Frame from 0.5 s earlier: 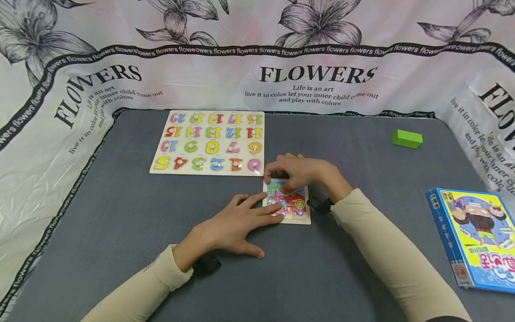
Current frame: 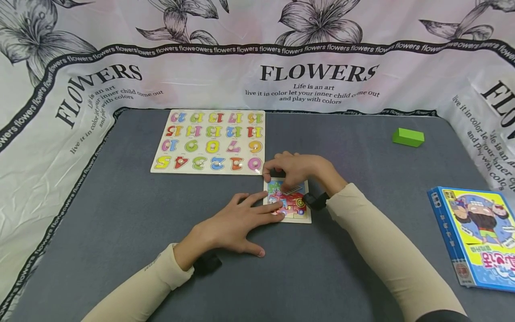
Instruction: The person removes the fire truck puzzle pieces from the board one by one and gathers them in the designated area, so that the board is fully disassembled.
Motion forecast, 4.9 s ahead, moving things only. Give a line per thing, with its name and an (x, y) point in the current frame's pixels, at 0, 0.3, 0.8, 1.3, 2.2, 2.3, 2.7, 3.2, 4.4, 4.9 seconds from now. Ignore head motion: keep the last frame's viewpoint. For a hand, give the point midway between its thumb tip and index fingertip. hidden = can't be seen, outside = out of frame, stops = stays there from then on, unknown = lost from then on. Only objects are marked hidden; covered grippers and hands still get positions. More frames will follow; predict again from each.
green and blue corner puzzle piece: (274, 187) (274, 187) (274, 187) (273, 187) (274, 186) (273, 186) (274, 187) (277, 179) (289, 137) (290, 128)
right hand: (281, 187) (281, 187) (279, 186) (279, 185) (277, 186) (277, 186) (276, 187) (280, 178) (294, 137) (293, 128)

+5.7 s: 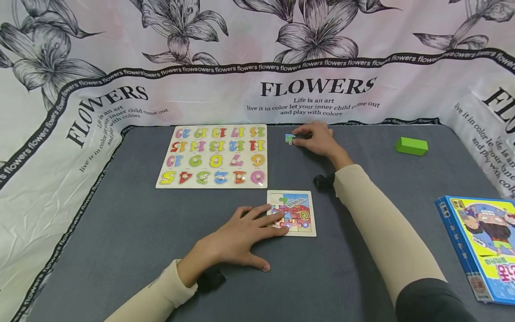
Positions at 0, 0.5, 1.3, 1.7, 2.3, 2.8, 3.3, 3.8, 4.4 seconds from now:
right hand: (297, 138) (297, 137) (304, 143) (305, 169) (295, 193) (292, 198) (292, 201) stops

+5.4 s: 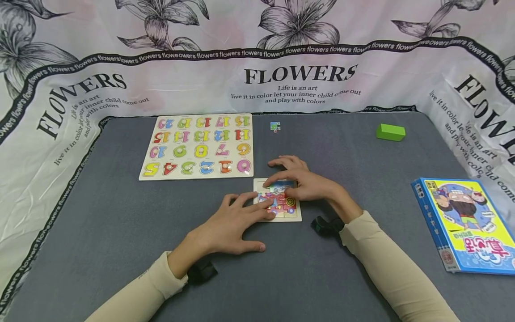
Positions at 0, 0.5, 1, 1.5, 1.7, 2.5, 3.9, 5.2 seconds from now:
blue edge puzzle piece with green tab: (276, 187) (276, 187) (276, 186) (275, 185) (275, 185) (276, 182) (300, 139) (296, 128)
right hand: (280, 188) (279, 188) (278, 187) (277, 187) (277, 187) (278, 183) (304, 138) (304, 129)

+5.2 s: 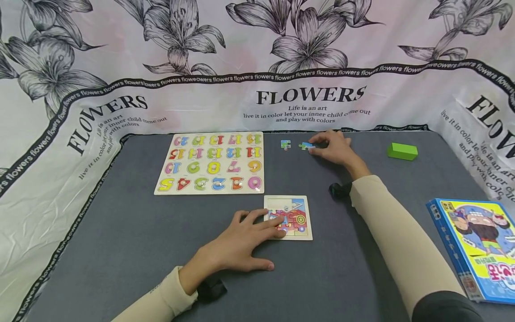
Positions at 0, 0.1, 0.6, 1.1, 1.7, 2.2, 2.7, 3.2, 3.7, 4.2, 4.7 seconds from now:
right hand: (314, 147) (314, 146) (313, 143) (313, 143) (313, 142) (320, 144) (323, 152) (312, 170) (300, 203) (299, 211) (299, 212)

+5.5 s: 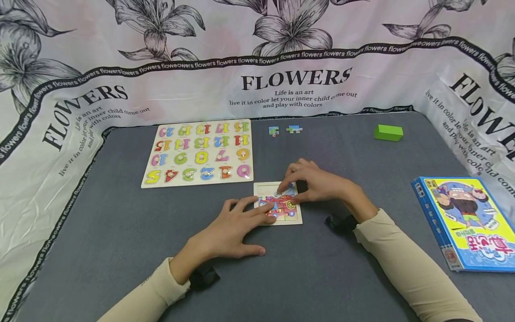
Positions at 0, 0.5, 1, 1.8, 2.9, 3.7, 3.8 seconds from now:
blue corner puzzle piece with ladder: (288, 191) (288, 189) (287, 188) (290, 180) (316, 142) (315, 135) (315, 135)
right hand: (288, 197) (289, 192) (289, 191) (292, 181) (318, 142) (318, 134) (319, 134)

